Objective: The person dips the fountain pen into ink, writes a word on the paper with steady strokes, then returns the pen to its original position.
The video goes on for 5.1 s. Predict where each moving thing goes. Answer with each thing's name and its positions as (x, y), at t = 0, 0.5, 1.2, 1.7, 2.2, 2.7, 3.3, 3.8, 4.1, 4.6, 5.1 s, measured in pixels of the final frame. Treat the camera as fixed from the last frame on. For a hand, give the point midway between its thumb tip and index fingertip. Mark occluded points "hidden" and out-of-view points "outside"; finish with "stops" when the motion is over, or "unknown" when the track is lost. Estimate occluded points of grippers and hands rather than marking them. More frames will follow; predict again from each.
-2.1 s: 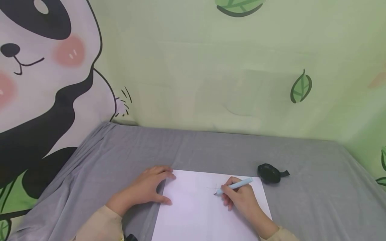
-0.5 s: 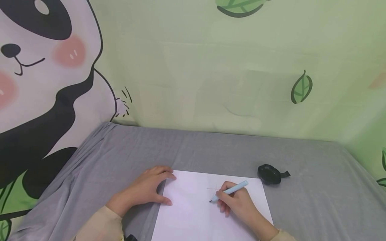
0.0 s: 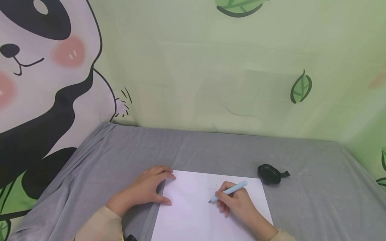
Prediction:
light blue fountain pen: (229, 191) (228, 191) (234, 184) (237, 184) (238, 185) (238, 186) (238, 187) (238, 187) (240, 187) stops
right hand: (212, 189) (211, 189) (217, 179) (221, 178) (222, 180) (222, 180) (222, 181) (223, 181) (224, 182) stops

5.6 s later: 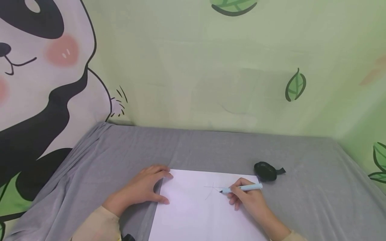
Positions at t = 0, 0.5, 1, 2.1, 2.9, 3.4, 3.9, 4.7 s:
light blue fountain pen: (241, 189) (244, 191) (246, 192) (252, 196) (253, 197) (255, 197) (256, 194) (260, 191)
right hand: (226, 183) (228, 185) (230, 186) (235, 189) (236, 191) (237, 190) (238, 187) (241, 183)

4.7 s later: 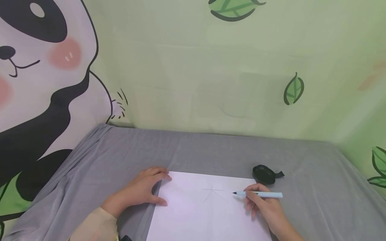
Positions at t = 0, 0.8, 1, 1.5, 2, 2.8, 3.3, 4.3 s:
light blue fountain pen: (258, 194) (266, 188) (268, 184) (276, 179) (281, 174) (290, 180) (285, 183) (282, 186)
right hand: (239, 185) (248, 177) (255, 174) (266, 171) (273, 169) (281, 175) (279, 179) (274, 183)

